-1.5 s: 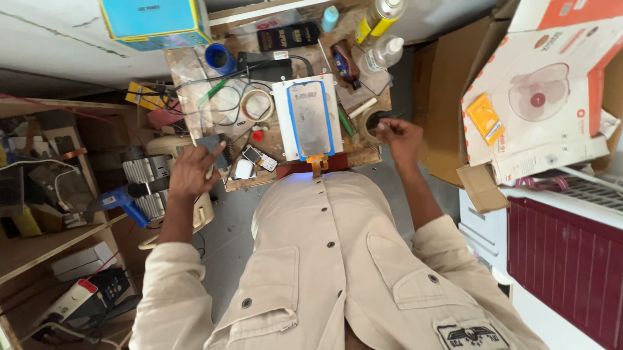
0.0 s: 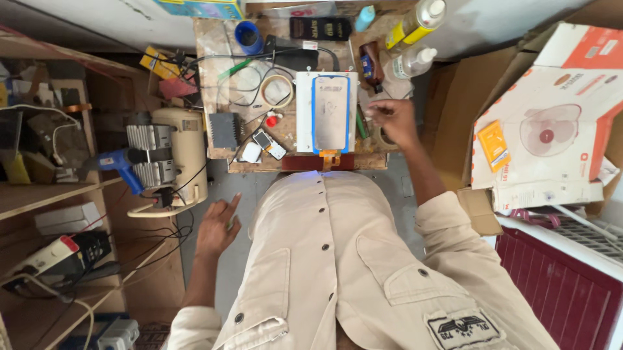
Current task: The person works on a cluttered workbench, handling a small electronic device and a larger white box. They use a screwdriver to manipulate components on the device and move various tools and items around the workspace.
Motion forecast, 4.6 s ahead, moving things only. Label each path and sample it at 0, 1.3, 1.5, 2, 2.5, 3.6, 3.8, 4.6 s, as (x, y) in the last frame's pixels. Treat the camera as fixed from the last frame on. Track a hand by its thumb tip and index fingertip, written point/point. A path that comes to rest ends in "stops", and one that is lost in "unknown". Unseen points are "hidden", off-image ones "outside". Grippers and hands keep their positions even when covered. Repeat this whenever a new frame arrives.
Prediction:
left hand: (236, 218)/(240, 193) (264, 131)/(277, 120) (207, 133)/(207, 131) (236, 133)/(245, 117) (301, 127)/(323, 114) (306, 151)/(318, 121) (307, 151)/(320, 118) (234, 230)/(233, 206)
right hand: (371, 110)/(370, 105) (447, 154)/(449, 152) (383, 132)/(385, 129) (405, 158)/(406, 155) (471, 195)/(469, 195) (515, 90)/(515, 89) (512, 95)/(512, 94) (368, 105)/(369, 100)

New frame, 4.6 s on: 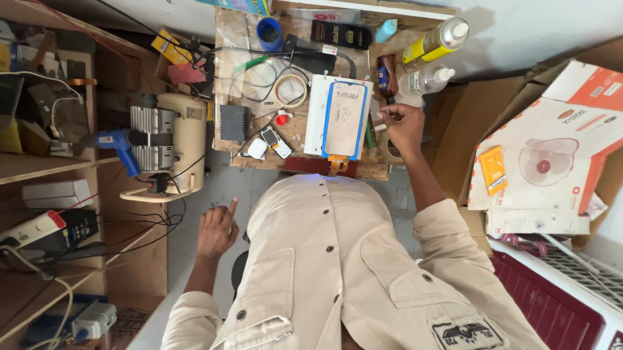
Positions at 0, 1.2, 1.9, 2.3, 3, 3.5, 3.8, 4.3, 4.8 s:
left hand: (230, 222)/(233, 198) (225, 134)/(251, 117) (259, 131)/(283, 117) (312, 137)/(341, 127) (191, 164)/(204, 140) (322, 154)/(332, 128) (317, 156)/(326, 132) (231, 233)/(236, 211) (233, 179)/(241, 159)
right hand: (379, 112)/(381, 107) (427, 151)/(429, 147) (450, 185)/(452, 183) (494, 214)/(494, 214) (395, 129)/(396, 125) (539, 112)/(541, 108) (520, 124)/(521, 123) (395, 121)/(395, 118) (426, 146)/(428, 143)

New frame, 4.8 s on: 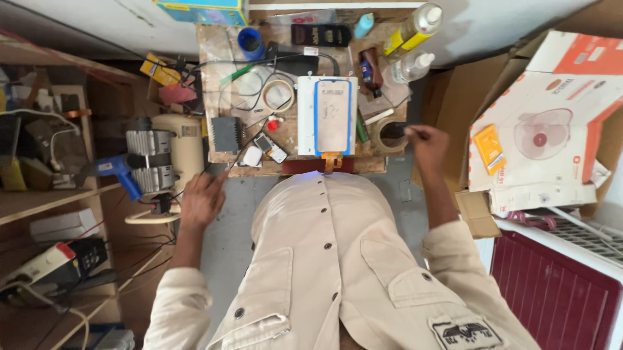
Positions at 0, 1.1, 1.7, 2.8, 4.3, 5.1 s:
left hand: (221, 190)/(226, 170) (160, 139)/(165, 124) (301, 146)/(321, 128) (221, 190)/(230, 169) (263, 211)/(270, 182) (171, 168)/(185, 142)
right hand: (409, 134)/(410, 130) (359, 132)/(360, 130) (480, 221)/(480, 220) (412, 128)/(413, 126) (456, 97)/(455, 93) (375, 141)/(374, 136)

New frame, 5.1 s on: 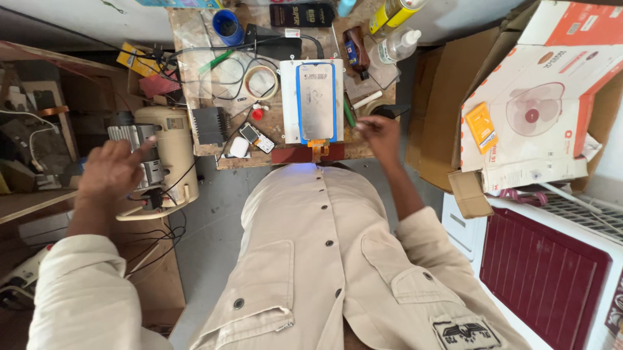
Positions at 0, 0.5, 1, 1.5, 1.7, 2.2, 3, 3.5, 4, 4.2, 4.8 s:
left hand: (142, 168)/(154, 139) (227, 156)/(244, 130) (236, 129)/(253, 113) (145, 179)/(149, 152) (211, 180)/(218, 154) (272, 173)/(277, 146) (216, 228)/(214, 204) (253, 224)/(251, 193) (194, 228)/(190, 202) (197, 197)/(199, 172) (210, 138)/(230, 123)
right hand: (359, 126)/(357, 121) (436, 166)/(436, 164) (446, 178)/(447, 176) (352, 126)/(351, 122) (424, 121)/(420, 117) (497, 82)/(493, 79) (378, 87)/(376, 83) (425, 67)/(425, 65) (362, 110)/(363, 107) (393, 121)/(394, 116) (444, 150)/(446, 146)

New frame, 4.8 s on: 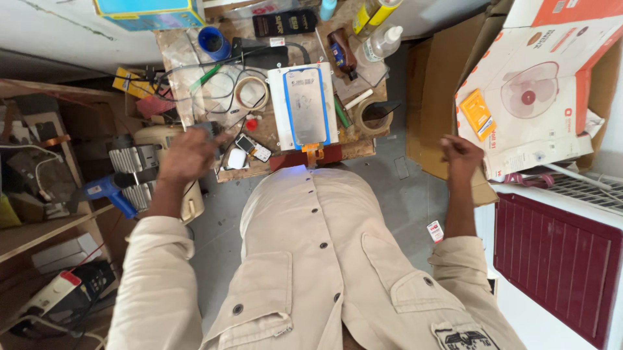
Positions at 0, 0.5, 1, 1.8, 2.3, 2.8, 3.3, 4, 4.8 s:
left hand: (209, 150)/(228, 134) (141, 161)/(150, 139) (279, 149)/(298, 131) (151, 157)/(162, 134) (287, 139)/(310, 125) (201, 138)/(220, 115) (196, 143)/(216, 119) (262, 134)/(278, 122) (232, 141)/(245, 127)
right hand: (444, 142)/(445, 138) (373, 125)/(373, 121) (509, 173)/(509, 172) (384, 144)/(385, 141) (476, 203)/(476, 201) (417, 167)/(418, 163) (409, 164)/(410, 162) (441, 212)/(443, 209) (407, 198)/(408, 196)

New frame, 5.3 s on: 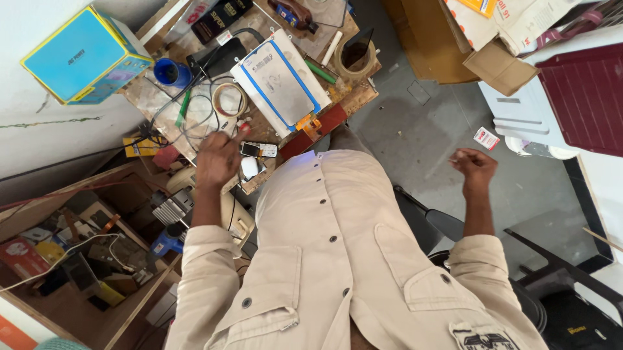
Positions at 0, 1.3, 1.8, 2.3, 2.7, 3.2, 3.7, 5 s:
small green-handled screwdriver: hidden hidden (192, 211) (219, 170) (233, 169) (224, 168) (215, 167) (223, 171)
left hand: (236, 148)/(245, 129) (254, 152)/(256, 141) (203, 199)/(199, 187) (235, 162)/(235, 148) (249, 164)/(250, 149) (184, 203)/(185, 203) (228, 160)/(227, 160) (238, 168)/(235, 171)
right hand: (460, 154)/(458, 151) (459, 168)/(459, 167) (380, 126)/(380, 123) (422, 168)/(421, 167) (439, 169)/(438, 167) (368, 126)/(367, 122) (416, 158)/(415, 156) (458, 60)/(460, 59)

